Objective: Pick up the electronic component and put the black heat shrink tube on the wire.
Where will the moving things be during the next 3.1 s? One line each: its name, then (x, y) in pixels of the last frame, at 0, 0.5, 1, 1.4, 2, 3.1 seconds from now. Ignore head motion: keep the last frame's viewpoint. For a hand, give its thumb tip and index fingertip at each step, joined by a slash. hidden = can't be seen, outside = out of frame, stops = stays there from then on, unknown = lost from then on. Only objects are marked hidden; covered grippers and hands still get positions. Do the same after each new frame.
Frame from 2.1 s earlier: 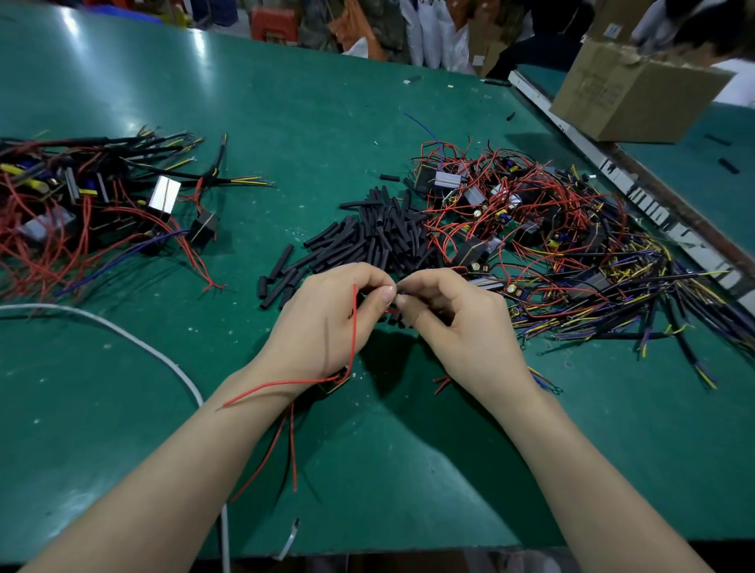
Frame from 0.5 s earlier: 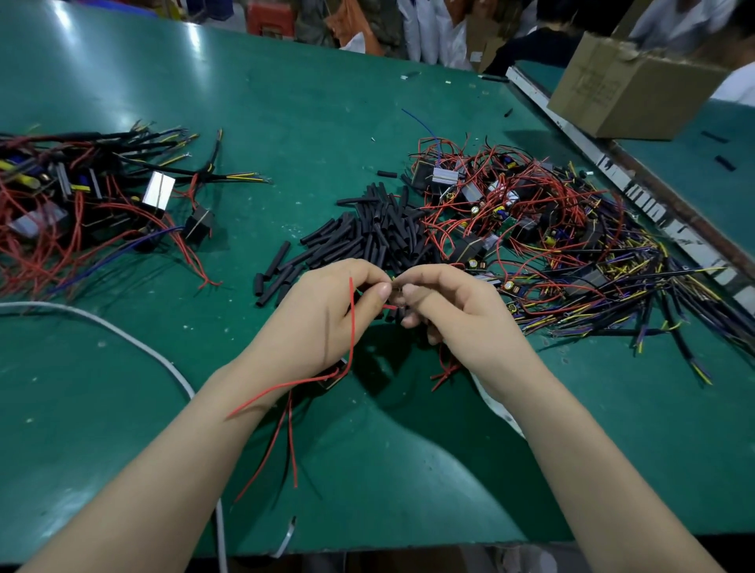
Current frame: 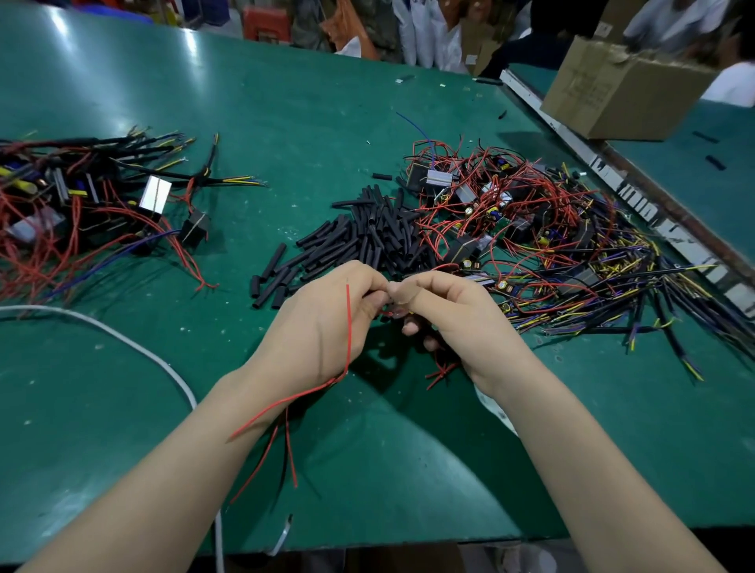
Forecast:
driver module with red wires and black sleeved cable: (328, 380) (329, 377) (309, 368) (311, 365) (319, 371) (325, 366)
right hand: (384, 283)/(385, 293) (396, 279)/(385, 306) (394, 301)/(380, 293) (394, 299)/(386, 291) (391, 285)/(394, 305) (388, 296)/(383, 288)

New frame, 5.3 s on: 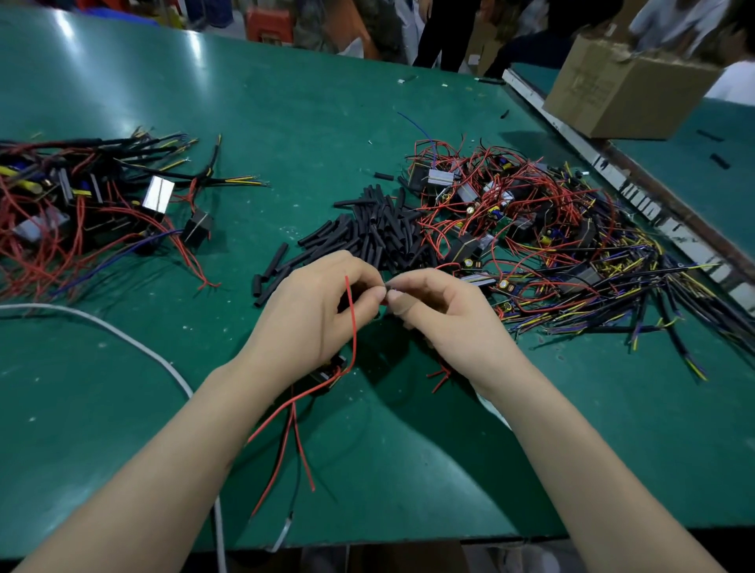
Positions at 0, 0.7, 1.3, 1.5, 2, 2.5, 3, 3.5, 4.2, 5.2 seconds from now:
driver module with red wires and black sleeved cable: (323, 375) (332, 366) (336, 370) (333, 370) (332, 364) (323, 364) (321, 366) (327, 362) (318, 361) (326, 357)
left hand: (380, 286)/(376, 294) (383, 289)/(385, 290) (386, 294)/(383, 292) (384, 290)/(384, 289) (383, 286)/(383, 287) (378, 290)/(374, 289) (375, 289)/(371, 293) (379, 285)/(377, 289) (380, 303)/(369, 291) (386, 291)/(371, 280)
right hand: (386, 292)/(381, 290) (394, 272)/(388, 283) (389, 286)/(386, 306) (392, 284)/(390, 296) (395, 282)/(396, 299) (394, 286)/(384, 302) (383, 301)/(386, 298) (398, 290)/(399, 299) (398, 295)/(391, 293) (402, 282)/(403, 277)

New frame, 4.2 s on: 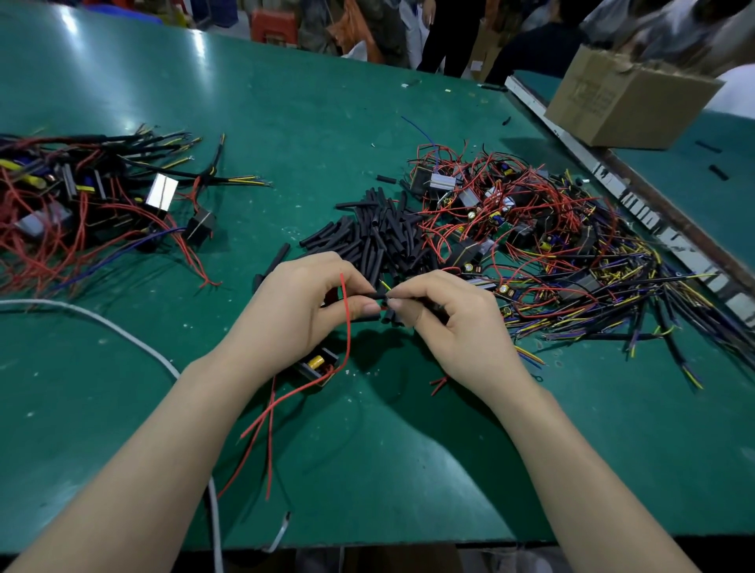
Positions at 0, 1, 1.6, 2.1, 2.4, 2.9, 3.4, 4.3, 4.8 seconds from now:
driver module with red wires and black sleeved cable: (316, 363) (324, 358) (327, 360) (329, 363) (329, 366) (319, 368) (311, 360) (290, 360) (289, 351)
left hand: (379, 305)/(368, 293) (385, 294)/(371, 282) (392, 302)/(378, 286) (385, 292)/(376, 291) (385, 287)/(381, 283) (385, 290)/(382, 287) (369, 281)/(360, 282) (344, 347)/(344, 345) (378, 315)/(374, 328)
right hand: (397, 298)/(391, 296) (402, 285)/(403, 281) (407, 285)/(400, 286) (405, 286)/(399, 270) (403, 286)/(397, 267) (404, 293)/(398, 291) (406, 287)/(399, 278) (413, 292)/(414, 269) (408, 298)/(405, 271)

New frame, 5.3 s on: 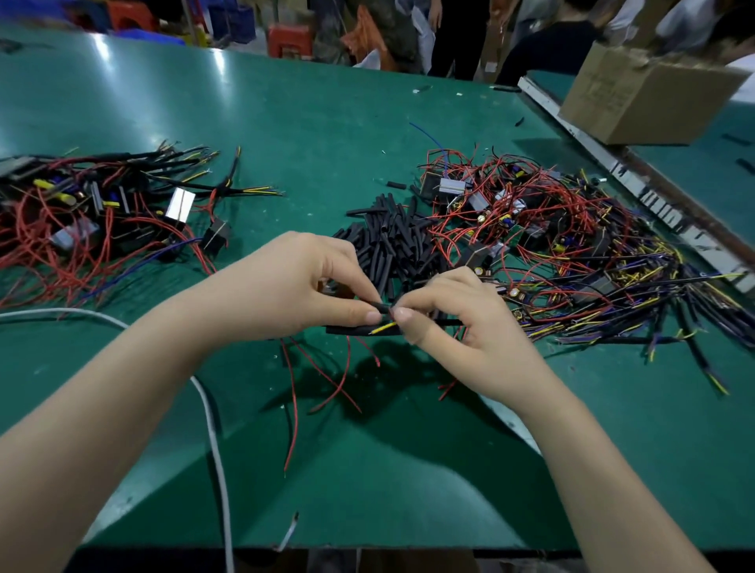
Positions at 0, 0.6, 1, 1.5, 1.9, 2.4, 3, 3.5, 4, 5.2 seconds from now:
driver module with red wires and black sleeved cable: (336, 331) (344, 353) (312, 343) (338, 347) (361, 347) (349, 337) (303, 367) (293, 362) (267, 311) (138, 155)
left hand: (387, 320)/(392, 312) (389, 341)/(385, 339) (355, 312)/(361, 337) (366, 333)/(372, 334) (392, 335)/(385, 339) (373, 305)/(361, 316) (385, 306)/(387, 317) (367, 296)/(354, 328) (315, 197)/(331, 224) (87, 79)/(103, 86)
right hand: (398, 312)/(390, 320) (391, 335)/(387, 346) (390, 325)/(382, 319) (398, 337)/(380, 333) (397, 327)/(390, 327) (404, 308)/(400, 319) (413, 295)/(405, 299) (415, 291)/(407, 294) (360, 178)/(357, 168) (148, 230)/(175, 264)

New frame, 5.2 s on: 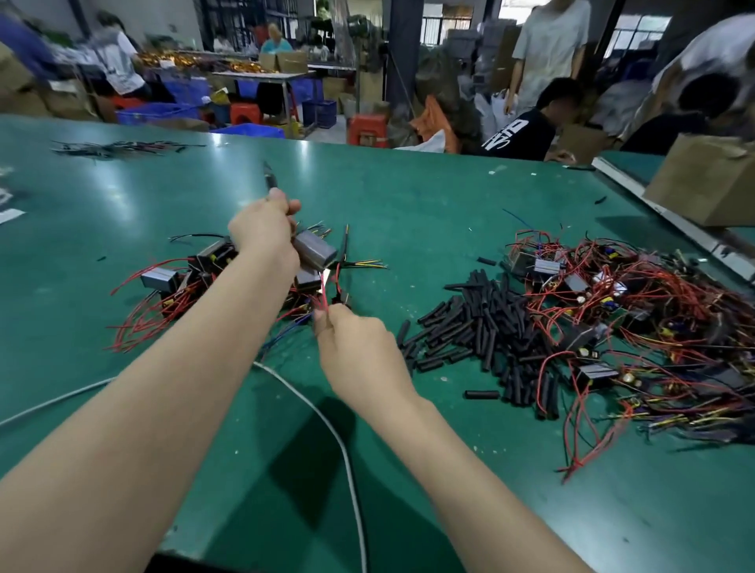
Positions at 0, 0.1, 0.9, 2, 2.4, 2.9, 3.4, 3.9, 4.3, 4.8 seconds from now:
driver module with red wires and black sleeved cable: (314, 252) (316, 258) (328, 304) (326, 279) stops
small circuit board with yellow capacitor and wires: hidden hidden hidden hidden hidden (664, 390) (609, 315) (607, 325) (627, 340) (483, 267)
left hand: (276, 194)/(290, 200) (293, 197)/(308, 210) (360, 272)/(356, 277) (509, 345)/(533, 345) (602, 370)/(602, 370) (663, 398)/(661, 405) (571, 304)/(589, 316) (574, 313)/(591, 324) (606, 337)/(609, 352) (474, 264)/(477, 278)
right hand: (317, 310)/(330, 337) (307, 318)/(321, 337) (315, 348)/(320, 336) (608, 331)/(599, 330) (631, 426)/(616, 395) (693, 399)/(696, 375) (689, 385)/(687, 363) (605, 362)/(603, 354) (618, 336)/(612, 337) (563, 353)/(551, 341)

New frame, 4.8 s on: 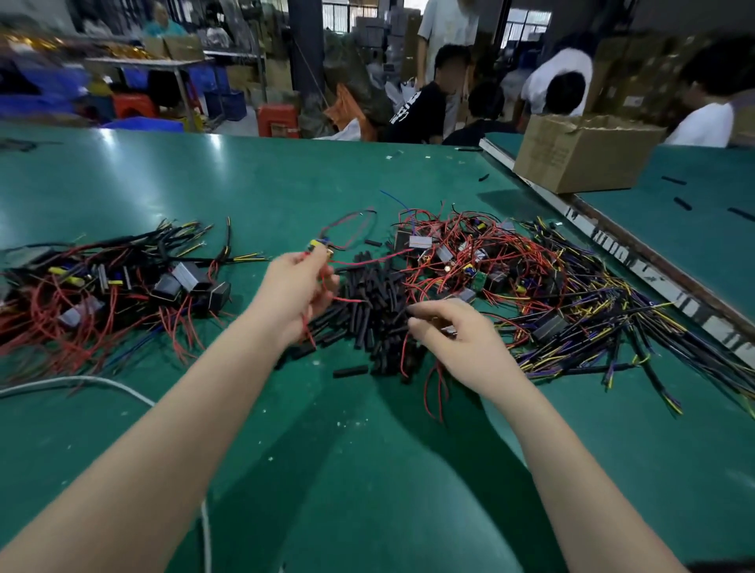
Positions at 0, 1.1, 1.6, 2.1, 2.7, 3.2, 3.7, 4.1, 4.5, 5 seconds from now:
small circuit board with yellow capacitor and wires: (320, 247) (274, 276) stops
driver module with silver heat sink and red wires: hidden (461, 317) (413, 289) (381, 278) (323, 340) (336, 348) (336, 349) (342, 425) (334, 430) (336, 429)
left hand: (326, 245)/(327, 259) (361, 279)/(356, 259) (440, 275)/(447, 294) (399, 242)/(432, 260) (345, 307)/(355, 323) (358, 315)/(365, 325) (356, 313)/(359, 333) (380, 322)/(351, 376) (381, 358)/(379, 377) (383, 364)/(390, 373)
right hand: (412, 320)/(405, 310) (448, 318)/(460, 296) (473, 324)/(503, 270) (441, 278)/(445, 261) (392, 306)/(391, 315) (380, 396)/(385, 385) (426, 314)/(417, 308) (447, 305)/(466, 289) (471, 283)/(494, 290) (440, 286)/(456, 289)

